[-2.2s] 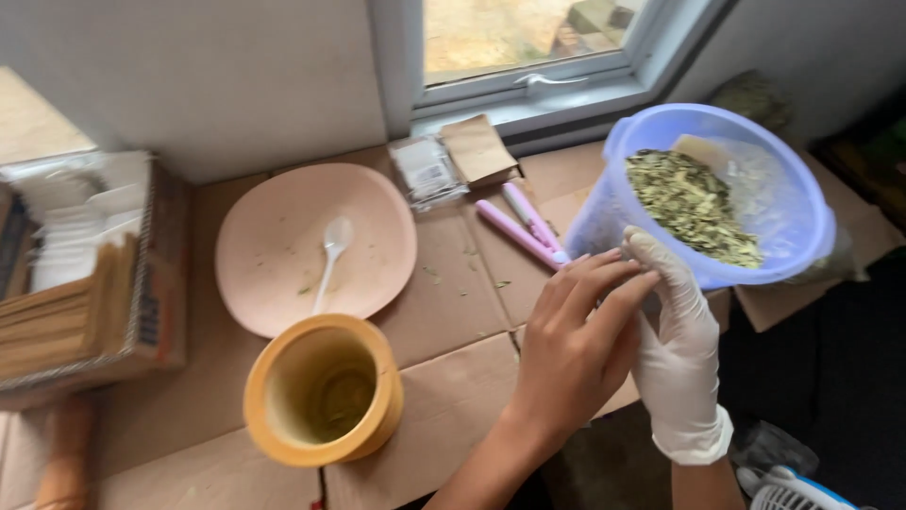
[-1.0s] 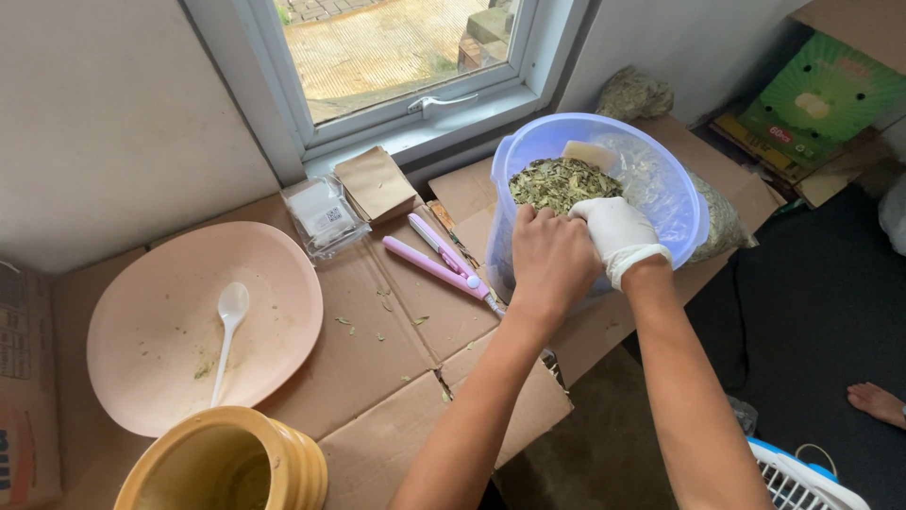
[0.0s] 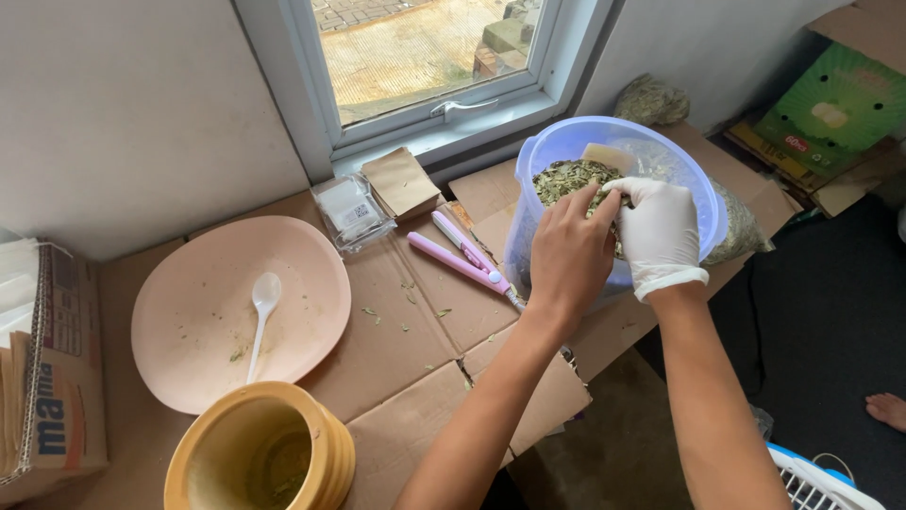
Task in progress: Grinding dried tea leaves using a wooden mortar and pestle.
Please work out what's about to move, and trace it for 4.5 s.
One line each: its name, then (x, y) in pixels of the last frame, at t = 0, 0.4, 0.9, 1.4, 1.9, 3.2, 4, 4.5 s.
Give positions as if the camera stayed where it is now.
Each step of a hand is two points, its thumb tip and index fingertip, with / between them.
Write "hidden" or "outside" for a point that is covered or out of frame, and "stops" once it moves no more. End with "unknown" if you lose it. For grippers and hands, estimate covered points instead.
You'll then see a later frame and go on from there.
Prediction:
wooden mortar: (259, 456) (259, 456) (259, 456) (248, 476) (275, 458) (458, 347) stops
handful of dried tea leaves: (612, 201) (523, 236) (259, 421) (266, 483) (270, 478) (455, 362) stops
handful of dried tea leaves: hidden hidden hidden hidden hidden hidden (614, 196) (630, 182)
left hand: (604, 228)/(613, 197) (455, 360)/(447, 318) outside/(147, 486) outside/(175, 461) (344, 495)/(212, 437) (501, 396)/(407, 330) (503, 393)/(410, 324) (501, 392)/(410, 322)
right hand: (621, 200)/(605, 183) (535, 241)/(505, 215) (269, 417)/(230, 391) (278, 476)/(239, 459) (303, 449)/(273, 423) (583, 230)/(574, 223) (613, 207)/(598, 191) (634, 187)/(617, 180)

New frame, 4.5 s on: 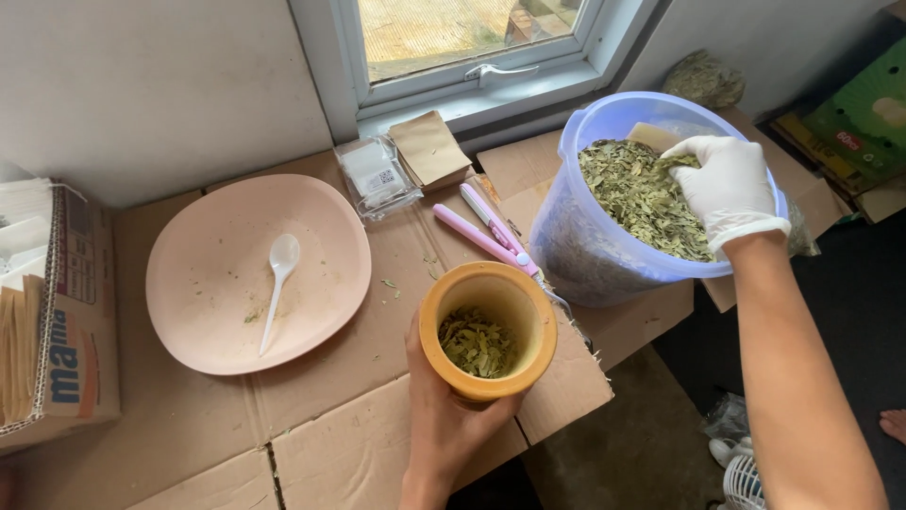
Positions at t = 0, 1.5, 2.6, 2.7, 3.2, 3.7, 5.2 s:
wooden mortar: (487, 333) outside outside outside outside outside outside
wooden pestle: outside outside outside outside outside (351, 353) outside
handful of dried tea leaves: (677, 167) (298, 457) hidden hidden hidden hidden hidden
left hand: (524, 380)/(434, 299) (355, 495)/(217, 426) outside outside outside outside/(80, 438) outside/(183, 408)
right hand: (681, 173)/(663, 164) (297, 457)/(282, 449) (264, 458)/(261, 464) (262, 462)/(257, 464) (242, 484)/(236, 406) (410, 209)/(398, 235) outside

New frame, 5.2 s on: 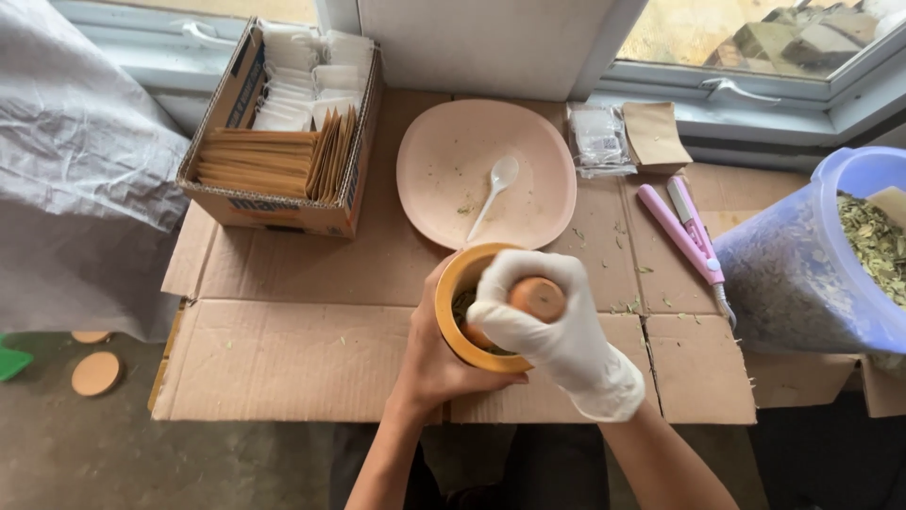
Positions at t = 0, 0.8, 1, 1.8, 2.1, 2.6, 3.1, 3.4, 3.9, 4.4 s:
wooden mortar: (490, 310) (498, 301) (496, 303) (494, 298) (492, 302) (498, 301) (496, 296) (497, 296) (509, 302) (496, 278)
wooden pestle: (512, 310) (556, 294) (530, 277) (525, 289) (502, 271) (541, 278) (546, 270) (533, 277) (530, 287) (497, 228)
left hand: (528, 376)/(462, 241) (524, 370)/(464, 245) (527, 372)/(467, 243) (526, 364)/(467, 252) (528, 364)/(468, 251) (525, 364)/(467, 254) (525, 364)/(466, 252) (527, 362)/(467, 250) (532, 373)/(487, 234) (472, 340)/(498, 222)
right hand: (462, 305)/(488, 315) (558, 267)/(578, 306) (511, 264)/(532, 301) (527, 291)/(553, 313) (483, 263)/(497, 284) (540, 268)/(558, 288) (541, 294)/(568, 318) (518, 287)/(536, 309) (513, 247)/(538, 287) (453, 220)/(477, 221)

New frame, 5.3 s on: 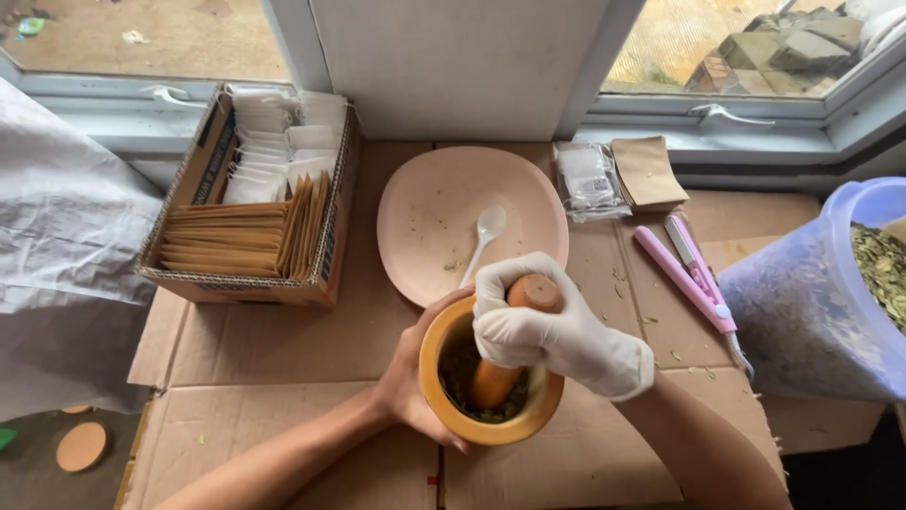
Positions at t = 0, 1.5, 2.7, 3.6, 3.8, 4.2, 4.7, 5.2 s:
wooden pestle: (512, 343) (512, 348) (512, 355) (559, 358) (504, 354) (516, 336) (502, 356) (515, 355)
left hand: (457, 447)/(468, 287) (478, 305)/(516, 285) (480, 303)/(512, 327) (479, 303)/(533, 327) (479, 314)/(514, 322) (473, 302)/(502, 322) (478, 300)/(505, 325) (477, 303)/(529, 320)
right hand: (476, 329)/(516, 337) (495, 301)/(488, 351) (476, 334)/(519, 363) (522, 357)/(562, 397) (464, 348)/(503, 376) (476, 322)/(523, 362) (465, 351)/(511, 386) (482, 365)/(520, 389)

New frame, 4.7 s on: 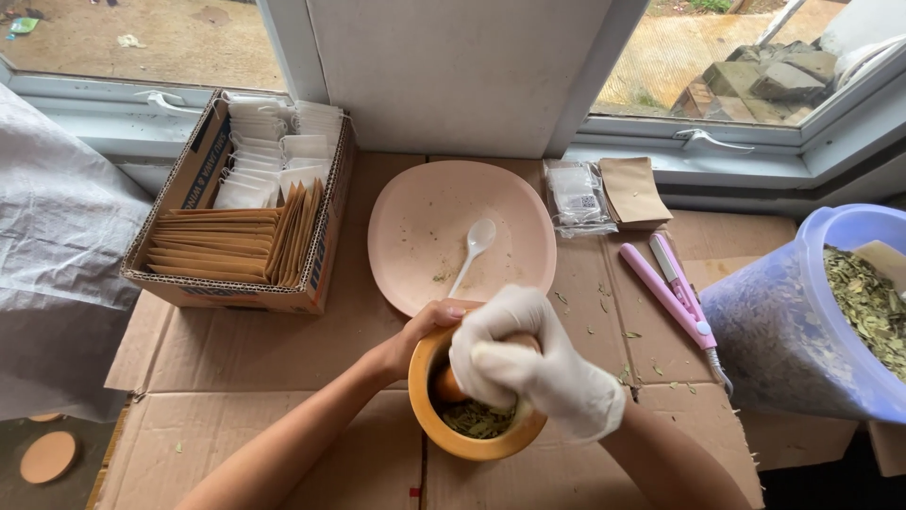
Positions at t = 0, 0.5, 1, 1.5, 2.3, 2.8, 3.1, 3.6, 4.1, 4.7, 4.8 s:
wooden pestle: (488, 366) (501, 364) (507, 358) (520, 365) (492, 368) (506, 345) (493, 383) (498, 346) (507, 372) stops
left hand: (467, 310)/(493, 335) (466, 313)/(516, 331) (467, 315)/(503, 337) (466, 317)/(512, 339) (463, 316)/(510, 334) (464, 315)/(487, 345) (462, 315)/(514, 337) (462, 322)/(499, 343) (465, 324)/(484, 348) (467, 318)/(500, 348) (466, 319)/(485, 349)
right hand: (452, 360)/(497, 396) (469, 374)/(505, 399) (464, 341)/(490, 389) (481, 353)/(514, 394) (479, 351)/(508, 398) (480, 311)/(514, 355) (480, 390)/(518, 412) (498, 268)/(513, 311) (478, 331)/(511, 364) (483, 384)/(527, 405) (476, 364)/(529, 384)

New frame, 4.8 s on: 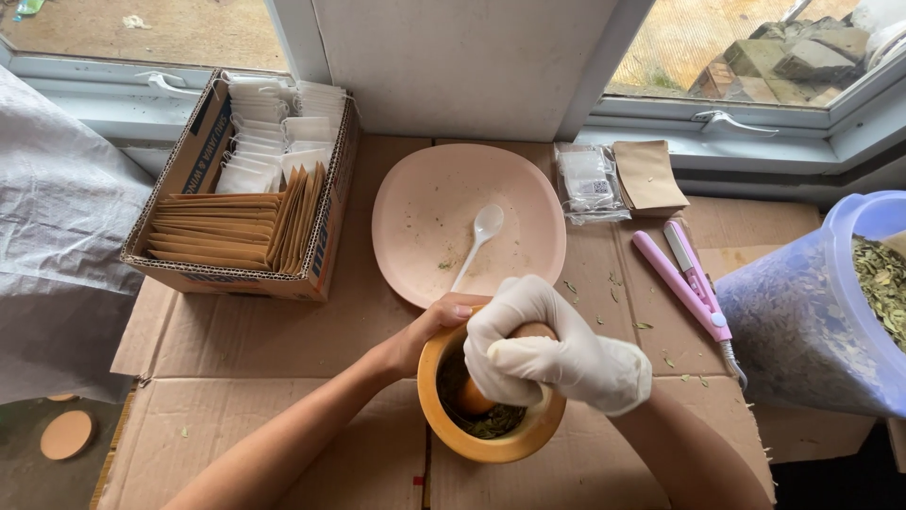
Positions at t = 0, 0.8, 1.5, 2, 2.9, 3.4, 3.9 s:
wooden pestle: (505, 368) (542, 356) (525, 400) (532, 393) (498, 386) (515, 425) (520, 356)
left hand: (470, 311)/(490, 341) (466, 300)/(526, 320) (479, 303)/(530, 321) (476, 302)/(530, 325) (486, 311)/(518, 327) (482, 312)/(527, 323) (485, 311)/(510, 332)
right hand: (478, 362)/(534, 382) (530, 384)/(569, 381) (488, 430)/(531, 429) (495, 457)/(539, 439) (463, 433)/(478, 414) (490, 474)/(492, 447) (497, 412)/(512, 381)

